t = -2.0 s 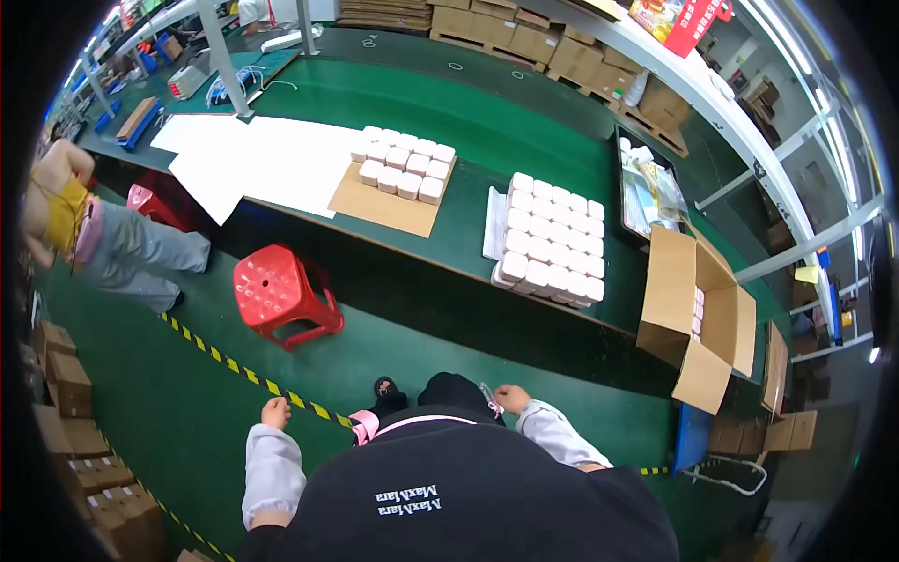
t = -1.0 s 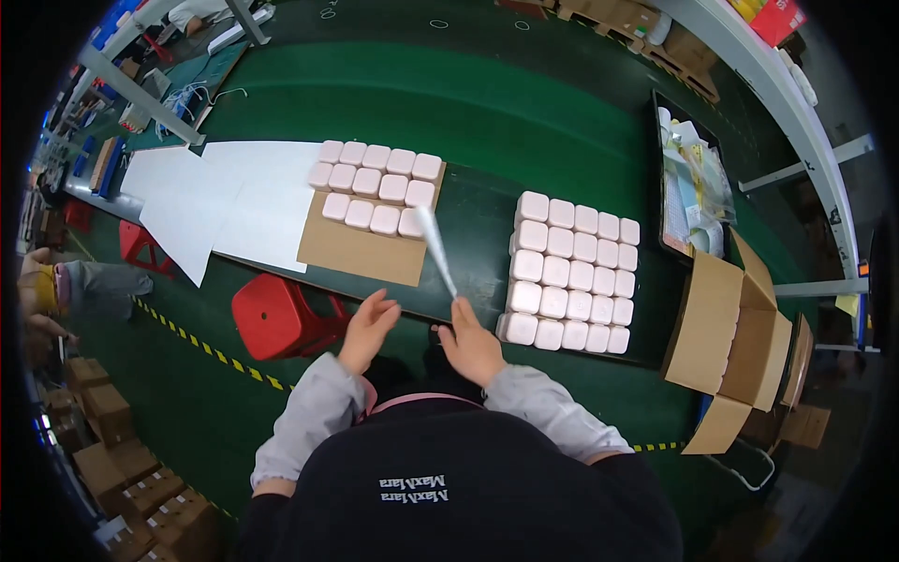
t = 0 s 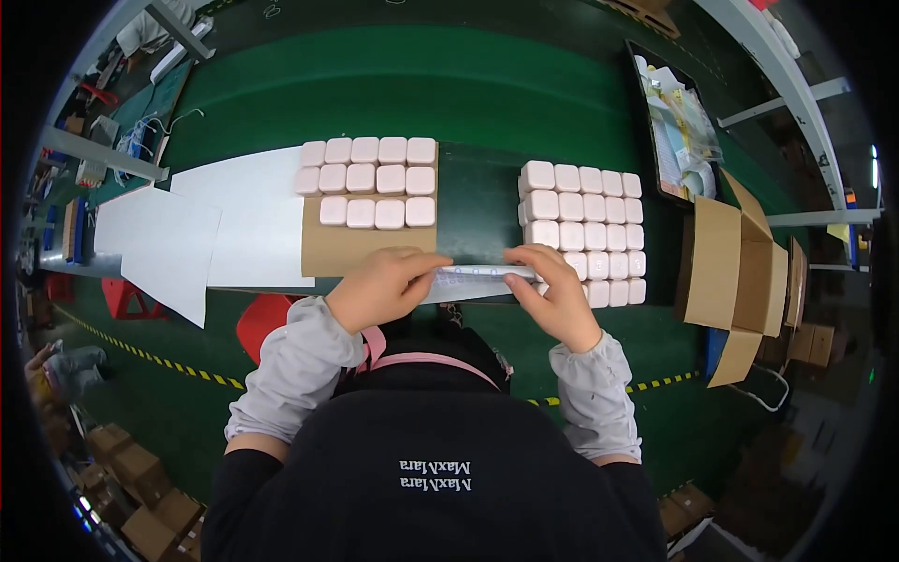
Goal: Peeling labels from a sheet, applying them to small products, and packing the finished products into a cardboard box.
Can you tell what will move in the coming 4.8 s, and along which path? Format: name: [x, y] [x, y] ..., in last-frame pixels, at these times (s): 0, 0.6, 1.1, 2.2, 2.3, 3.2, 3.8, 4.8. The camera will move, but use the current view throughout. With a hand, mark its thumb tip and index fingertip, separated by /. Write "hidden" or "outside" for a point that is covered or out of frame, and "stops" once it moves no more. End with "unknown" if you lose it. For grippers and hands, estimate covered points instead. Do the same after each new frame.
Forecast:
white sheet of round blue labels: [471, 282] [440, 293] [518, 257] [571, 208] [572, 208] [567, 211] [569, 211] [547, 193]
left hand: [427, 277]/[445, 263] [437, 285]/[438, 268] [497, 263]/[496, 257] [541, 239]/[537, 239] [543, 239]/[539, 238] [545, 231]/[542, 231] stops
right hand: [513, 279]/[511, 258] [494, 287]/[494, 280] [545, 263]/[546, 256] [574, 180]/[574, 177] [566, 162]/[565, 161] [578, 218]/[575, 212] stops

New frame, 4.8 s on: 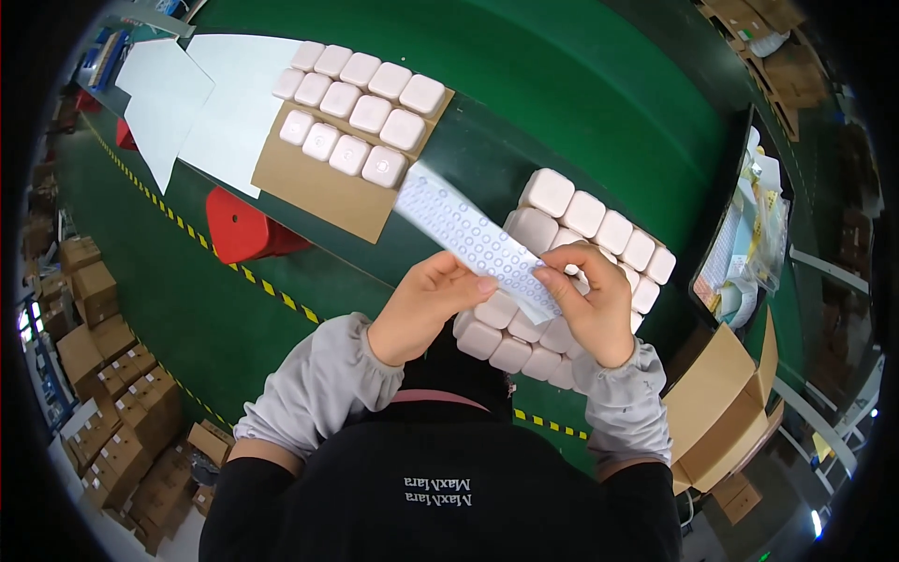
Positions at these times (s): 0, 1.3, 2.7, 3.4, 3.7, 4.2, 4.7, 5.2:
white sheet of round blue labels: [478, 242] [442, 254] [453, 253] [468, 278] [481, 263] [484, 260] stops
left hand: [488, 282]/[497, 258] [472, 291]/[483, 277] [485, 291]/[493, 276] [500, 304]/[503, 299] [506, 306]/[511, 294] [501, 295]/[505, 280] [500, 294]/[506, 281] [515, 299]/[522, 288]
right hand: [539, 278]/[548, 263] [587, 209]/[590, 203] [523, 294]/[525, 279] [524, 298]/[526, 288] [531, 294]/[533, 282] [609, 217]/[609, 211] [609, 234]/[605, 221] [544, 311]/[552, 297]

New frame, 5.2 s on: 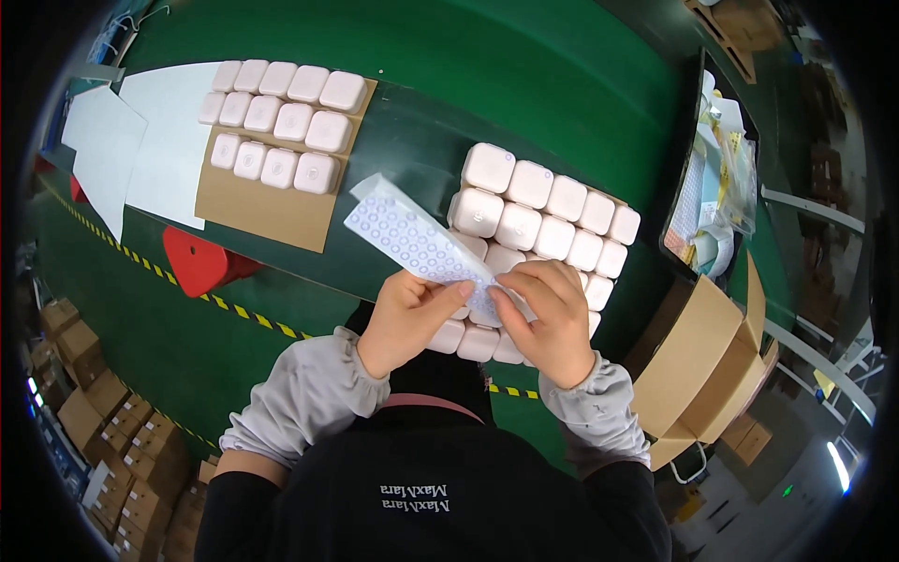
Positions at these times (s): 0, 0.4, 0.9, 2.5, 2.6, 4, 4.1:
white sheet of round blue labels: [424, 250] [429, 260] [426, 257] [456, 251] [456, 251] [444, 250] [445, 252]
left hand: [466, 289]/[474, 276] [473, 300]/[482, 295] [459, 290]/[467, 283] [496, 287]/[504, 285] [497, 287]/[505, 285] [471, 287]/[474, 276] [471, 288]/[474, 277]
right hand: [500, 297]/[505, 281] [508, 303]/[509, 293] [597, 199]/[598, 195] [530, 312]/[535, 303] [532, 312]/[536, 303] [617, 220]/[617, 212] [617, 223]/[617, 214]

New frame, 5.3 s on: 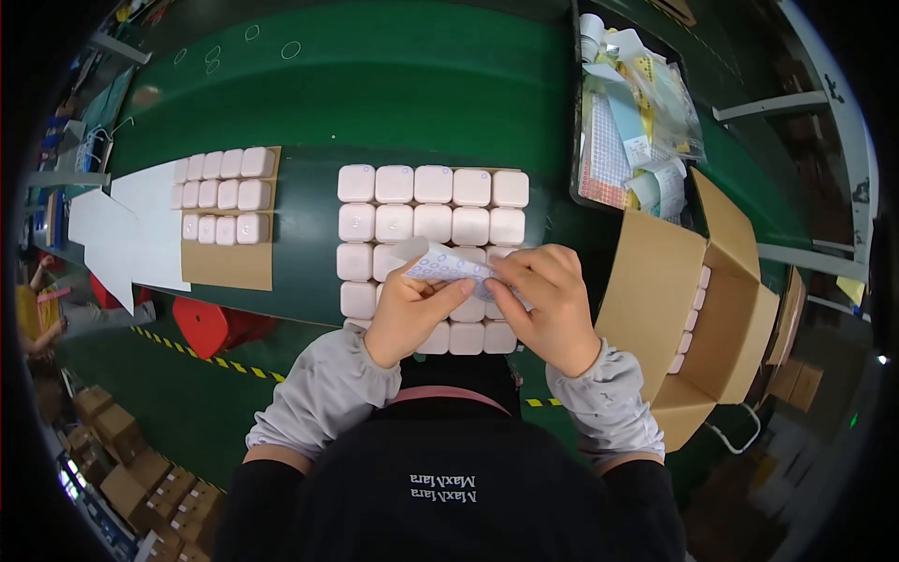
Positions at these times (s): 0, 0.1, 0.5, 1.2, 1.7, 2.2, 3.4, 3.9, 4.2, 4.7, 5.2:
white sheet of round blue labels: [454, 270] [468, 269] [453, 270] [445, 273] [442, 274] [441, 273] [447, 275] [449, 286] [464, 295] [453, 299] [449, 296]
left hand: [467, 286]/[472, 273] [478, 281]/[483, 269] [471, 288]/[475, 275] [459, 282]/[462, 273] [438, 283]/[440, 270] [434, 283]/[438, 270] [460, 290]/[464, 279] [466, 299]/[470, 288] [462, 304]/[467, 292] [454, 308]/[459, 295] [450, 308]/[456, 292]
right hand: [498, 285]/[501, 269] [506, 280]/[511, 268] [500, 283]/[502, 274] [492, 277]/[492, 270] [540, 182]/[537, 178] [537, 185]/[534, 178] [477, 284]/[472, 270] [484, 292]/[480, 281] [522, 249]/[520, 242] [535, 222]/[532, 217] [533, 224]/[529, 217]

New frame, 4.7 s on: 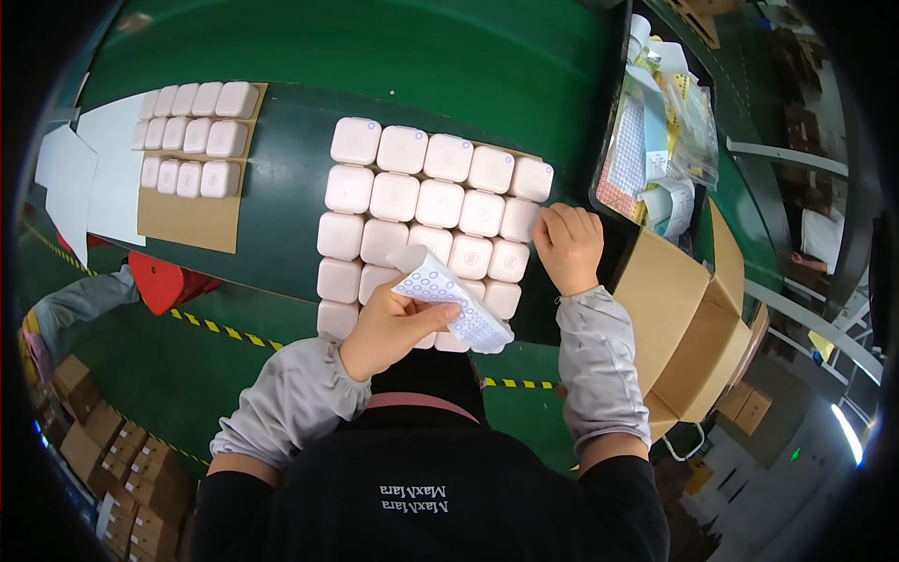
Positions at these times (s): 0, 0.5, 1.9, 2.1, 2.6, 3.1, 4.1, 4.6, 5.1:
white sheet of round blue labels: [452, 298] [448, 294] [435, 306] [432, 305] [432, 301] [429, 294] [428, 323] [412, 317] [395, 313]
left hand: [453, 310]/[458, 294] [449, 309]/[455, 290] [431, 313]/[439, 296] [428, 311]/[436, 294] [430, 307]/[437, 291] [429, 302]/[437, 282] [411, 304]/[411, 288] [393, 300]/[395, 286] [368, 294]/[373, 277]
right hand: [546, 219]/[546, 214] [545, 221]/[543, 213] [513, 213]/[516, 209] [508, 210]/[511, 204] [507, 212]/[508, 205] [459, 282]/[456, 265] [469, 217]/[470, 211] [473, 199]/[469, 193] [480, 221]/[477, 198]

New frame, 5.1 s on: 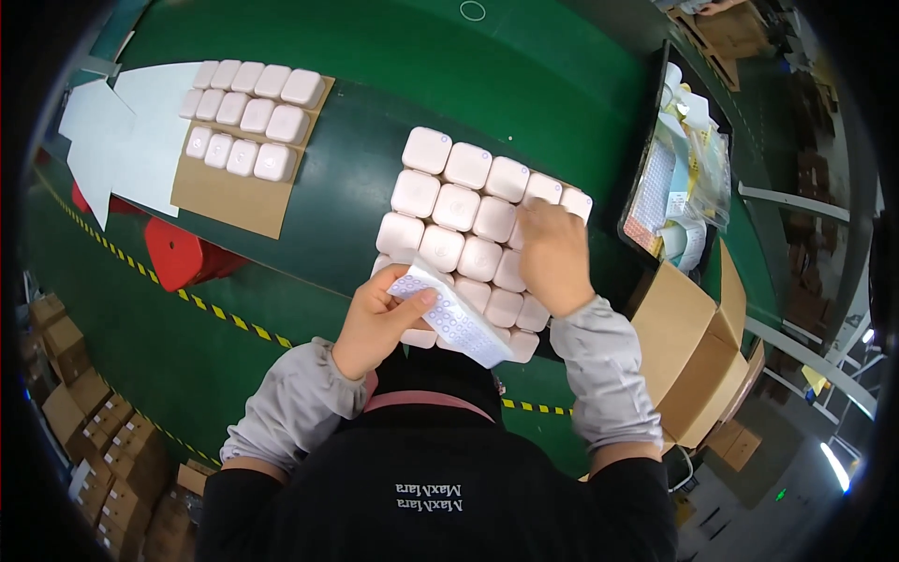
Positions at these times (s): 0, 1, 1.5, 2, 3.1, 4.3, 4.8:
white sheet of round blue labels: [449, 313] [428, 334] [347, 383] [330, 370] [359, 303] [356, 310] [350, 305]
left hand: [427, 292]/[430, 278] [448, 344]/[460, 290] [358, 391]/[350, 361] [337, 365]/[337, 347] [366, 285]/[364, 281] [367, 288]/[365, 285] [361, 281]/[360, 280]
right hand: [527, 239]/[526, 218] [491, 326]/[496, 284] [407, 373]/[414, 360] [412, 370]/[419, 356] [485, 206]/[484, 203] [426, 288]/[417, 274] [416, 280]/[411, 266]

